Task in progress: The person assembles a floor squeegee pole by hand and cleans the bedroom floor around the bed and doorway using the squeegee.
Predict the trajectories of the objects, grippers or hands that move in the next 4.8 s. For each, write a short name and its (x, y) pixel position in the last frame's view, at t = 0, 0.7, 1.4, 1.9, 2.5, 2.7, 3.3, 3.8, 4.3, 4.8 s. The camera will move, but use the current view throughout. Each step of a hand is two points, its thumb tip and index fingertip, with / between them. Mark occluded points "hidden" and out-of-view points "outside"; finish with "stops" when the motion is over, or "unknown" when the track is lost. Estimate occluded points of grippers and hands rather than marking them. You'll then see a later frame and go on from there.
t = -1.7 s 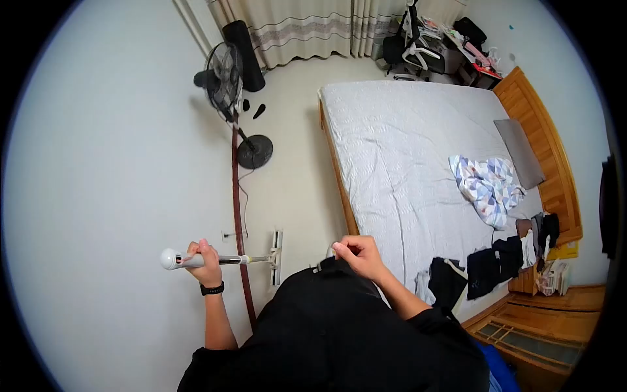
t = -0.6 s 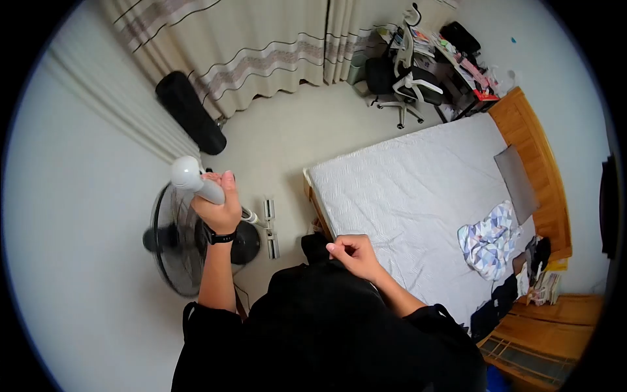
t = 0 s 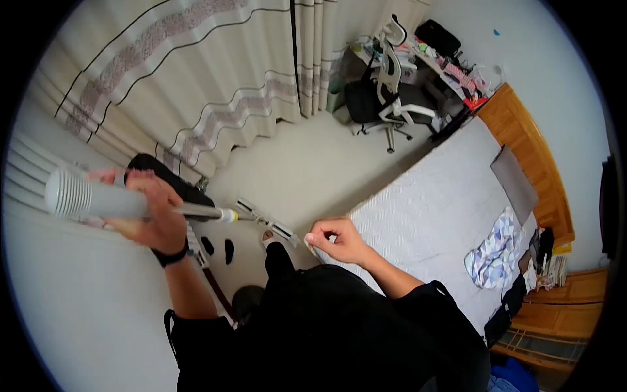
long-handled floor squeegee: (196, 211) (191, 87) (277, 57) (321, 49) (313, 59) (315, 56) (354, 103) (349, 120) (320, 87) (353, 122)
left hand: (150, 173)/(114, 166) (205, 91)/(199, 90) (282, 76)/(286, 76) (317, 70)/(313, 70) (313, 75)/(309, 74) (319, 76)/(315, 77) (350, 131)/(349, 131) (346, 143)/(348, 146) (319, 110)/(319, 110) (346, 150)/(348, 150)
right hand: (308, 235)/(316, 243) (168, 81)/(175, 79) (274, 26)/(283, 30) (327, 24)/(333, 29) (320, 45)/(321, 47) (327, 49)/(326, 51) (371, 96)/(367, 99) (375, 131)/(368, 134) (333, 85)/(328, 88) (363, 123)/(357, 126)

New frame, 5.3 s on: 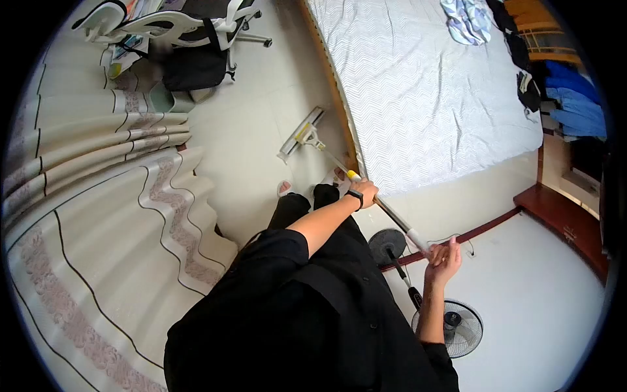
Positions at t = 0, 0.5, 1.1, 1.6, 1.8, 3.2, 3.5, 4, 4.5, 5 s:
long-handled floor squeegee: (353, 176) (253, 168) (212, 184) (362, 186) (372, 184) (279, 250) (359, 242) (332, 251) (259, 296) (329, 279)
left hand: (368, 198)/(370, 194) (287, 176)/(287, 171) (244, 177)/(245, 175) (375, 187)/(377, 186) (406, 194)/(404, 192) (319, 230)/(315, 231) (400, 224)/(396, 221) (376, 234)/(373, 233) (283, 281)/(280, 276) (360, 258)/(359, 254)
right hand: (455, 237)/(448, 254) (345, 196)/(347, 212) (252, 200)/(259, 211) (453, 218)/(454, 225) (456, 213)/(461, 215) (346, 262)/(334, 251) (440, 246)/(431, 236) (409, 252)/(404, 240) (302, 297)/(301, 286) (394, 274)/(394, 267)

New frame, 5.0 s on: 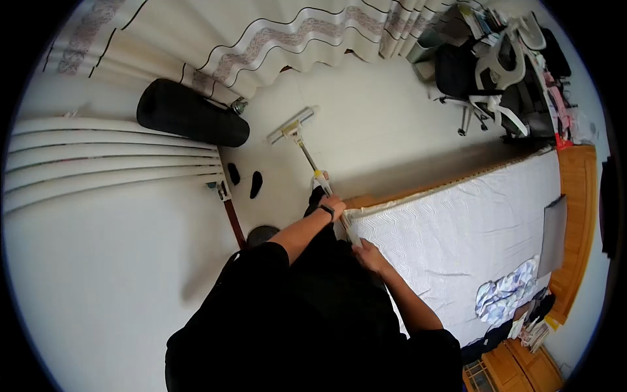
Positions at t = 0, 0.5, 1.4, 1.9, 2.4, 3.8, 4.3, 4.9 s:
long-handled floor squeegee: (318, 175) (351, 249) (314, 115) (356, 185) (333, 243) (297, 331) (299, 348) (332, 374)
left hand: (336, 210)/(338, 209) (366, 289)/(366, 285) (327, 142)/(326, 145) (353, 221)/(351, 227) (314, 277)/(307, 273) (302, 368)/(300, 367) (301, 365)/(299, 362) outside/(352, 391)
right hand: (353, 245)/(353, 245) (382, 319)/(378, 313) (326, 166)/(326, 171) (342, 249)/(339, 249) (376, 320)/(374, 315) (329, 382)/(327, 379) (357, 391)/(355, 389) (358, 388)/(355, 387)

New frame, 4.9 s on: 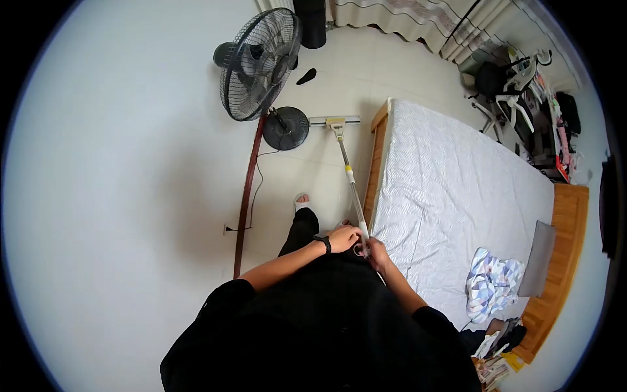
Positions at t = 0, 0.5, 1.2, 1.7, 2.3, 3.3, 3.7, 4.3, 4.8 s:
long-handled floor squeegee: (350, 171) (317, 154) (353, 130) (332, 75) (359, 150) (325, 182) (307, 201) (310, 301) (301, 316)
left hand: (357, 236)/(361, 230) (325, 208)/(333, 205) (362, 184)/(361, 185) (340, 112)/(343, 112) (360, 197)/(359, 198) (314, 228)/(316, 227) (298, 244)/(301, 242) (309, 334)/(311, 330) (299, 350)/(301, 346)
right hand: (367, 236)/(361, 238) (331, 217)/(330, 223) (369, 183)/(373, 182) (342, 114)/(346, 116) (362, 208)/(368, 206) (310, 242)/(315, 241) (289, 261)/(296, 259) (309, 357)/(316, 351) (299, 370)/(305, 364)

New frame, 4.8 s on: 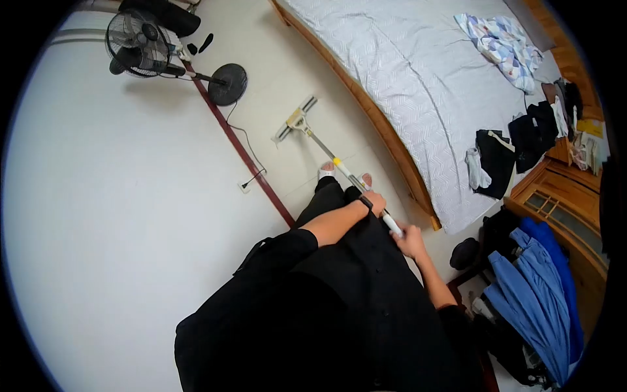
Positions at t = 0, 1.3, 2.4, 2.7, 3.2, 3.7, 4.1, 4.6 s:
long-handled floor squeegee: (339, 164) (374, 220) (324, 235) (355, 257) (429, 287) (401, 278) (344, 274) (301, 289)
left hand: (377, 213)/(376, 207) (400, 244)/(397, 241) (351, 250)/(350, 248) (378, 264)/(377, 261) (443, 296)/(442, 291) (422, 292)/(420, 289) (378, 283)/(375, 282) (314, 284)/(309, 287)
right hand: (393, 231)/(394, 218) (420, 270)/(422, 263) (369, 282)/(369, 271) (399, 298)/(400, 289) (464, 322)/(465, 314) (436, 316)/(438, 307) (385, 308)/(383, 298) (345, 306)/(339, 302)

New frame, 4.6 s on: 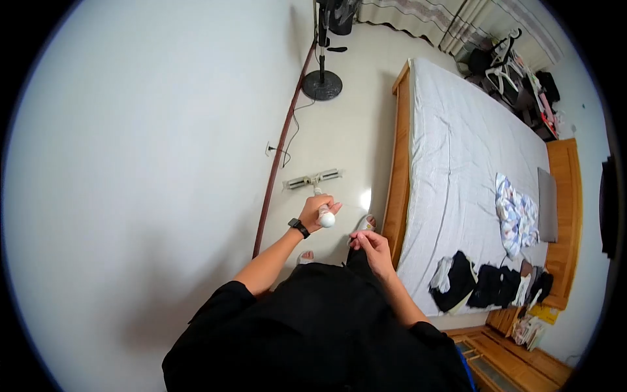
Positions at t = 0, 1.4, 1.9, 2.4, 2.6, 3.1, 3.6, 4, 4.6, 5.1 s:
long-handled floor squeegee: (321, 201) (308, 74) (297, 64) (296, 64) (299, 79) (324, 122) (326, 157) (331, 171) (317, 216) (316, 224)
black fan power cord: (297, 124) (297, 124) (297, 124) (288, 55) (300, 69) (328, 100) (335, 96) (351, 99) (332, 116) (325, 109)
left hand: (340, 203)/(329, 205) (312, 70)/(311, 77) (304, 62)/(307, 66) (303, 65)/(304, 67) (306, 86)/(307, 88) (331, 150)/(325, 155) (341, 212)/(327, 225) (364, 234)/(357, 244) (337, 283)/(332, 289) (336, 287)/(331, 294)
right hand: (360, 234)/(351, 232) (314, 32)/(313, 31) (302, 29)/(310, 28) (297, 50)/(297, 50) (299, 62)/(299, 65) (318, 75)/(318, 80) (323, 88)/(313, 87) (349, 98)/(340, 100) (332, 100)/(324, 101) (332, 91)/(329, 92)

